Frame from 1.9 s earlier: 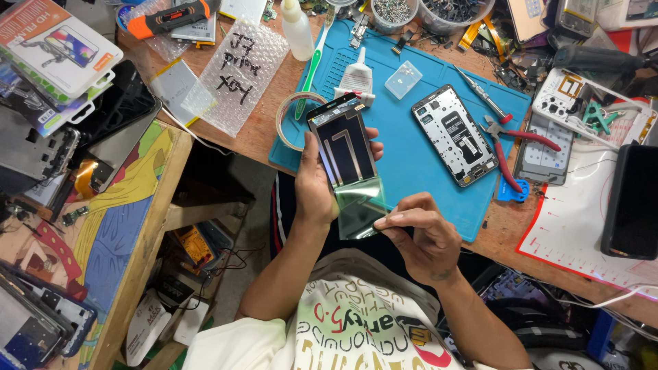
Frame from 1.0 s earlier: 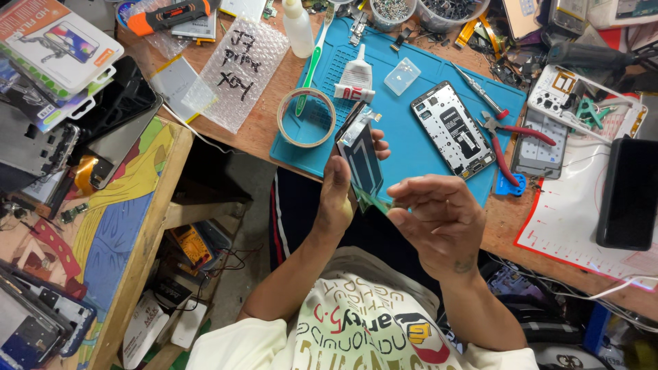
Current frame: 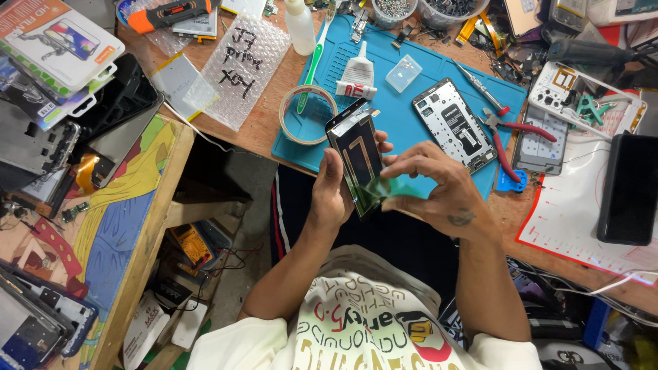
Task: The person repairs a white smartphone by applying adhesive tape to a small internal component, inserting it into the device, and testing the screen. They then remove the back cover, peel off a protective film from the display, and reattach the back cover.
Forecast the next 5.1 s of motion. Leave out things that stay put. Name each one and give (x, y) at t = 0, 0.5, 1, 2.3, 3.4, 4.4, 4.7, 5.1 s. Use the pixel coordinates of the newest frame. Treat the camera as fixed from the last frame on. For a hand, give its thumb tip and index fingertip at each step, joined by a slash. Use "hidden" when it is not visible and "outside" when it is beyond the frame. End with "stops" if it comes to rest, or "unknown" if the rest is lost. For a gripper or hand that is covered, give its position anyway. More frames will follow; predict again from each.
black phone display panel: (358, 156) (356, 151) (354, 149) (357, 145) (339, 141) (379, 170) (375, 173) (381, 172)
green transparent protective film: (393, 189) (389, 185) (390, 175) (394, 183) (367, 228) (487, 208) stops
left hand: (325, 154)/(369, 128) (336, 160)/(355, 118) (338, 164)/(346, 110) (341, 155)/(349, 106) (324, 149)/(302, 98) (358, 177)/(354, 118) (357, 192)/(342, 125) (367, 191)/(359, 132)
right hand: (384, 211)/(385, 175) (378, 202)/(386, 173) (373, 198)/(375, 191) (380, 196)/(386, 187) (374, 228)/(387, 210) (408, 245)/(437, 182) (378, 224)/(397, 164) (385, 217)/(401, 154)

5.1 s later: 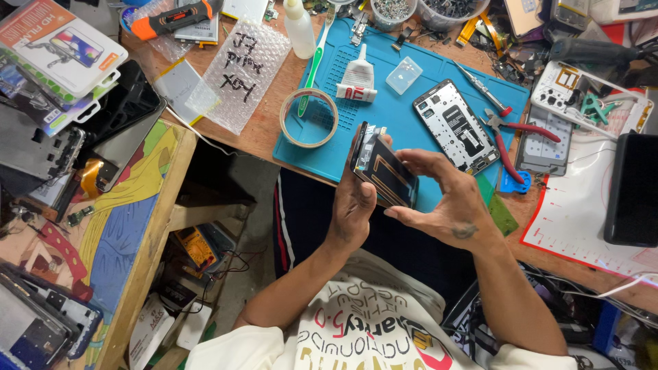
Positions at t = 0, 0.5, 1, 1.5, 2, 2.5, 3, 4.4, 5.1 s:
black phone display panel: (385, 171) (391, 168) (381, 180) (375, 180) (380, 178) stops
left hand: (370, 189)/(362, 131) (370, 175)/(355, 147) (335, 173)/(331, 160) (325, 177)/(325, 174) (328, 180)/(329, 181) (328, 184)/(327, 176) stops
right hand: (389, 215)/(404, 153) (394, 198)/(420, 149) (391, 209)/(399, 157) (388, 210)/(390, 154) (390, 207)/(396, 151) (391, 207)/(398, 151) stops

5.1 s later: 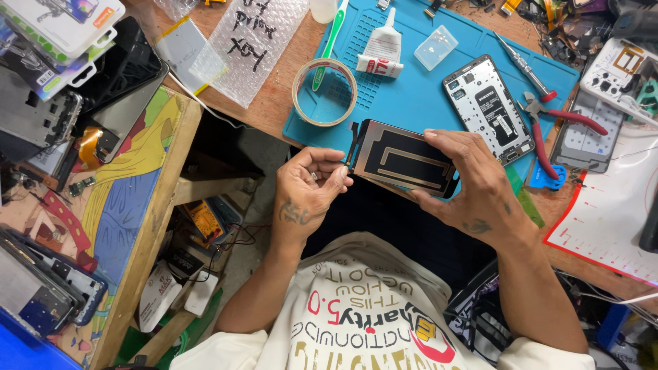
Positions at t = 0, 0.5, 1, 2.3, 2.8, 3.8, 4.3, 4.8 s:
black phone display panel: (404, 159) (404, 160) (407, 158) (390, 165) (387, 163) (391, 160) stops
left hand: (344, 170)/(344, 157) (342, 167)/(345, 161) (349, 166)/(351, 168) (342, 177)/(334, 178) (337, 178)/(336, 181) stops
right hand: (415, 193)/(429, 134) (415, 193)/(430, 134) (417, 189)/(435, 135) (403, 199)/(409, 139) (401, 198)/(405, 138) (351, 182)/(346, 165) stops

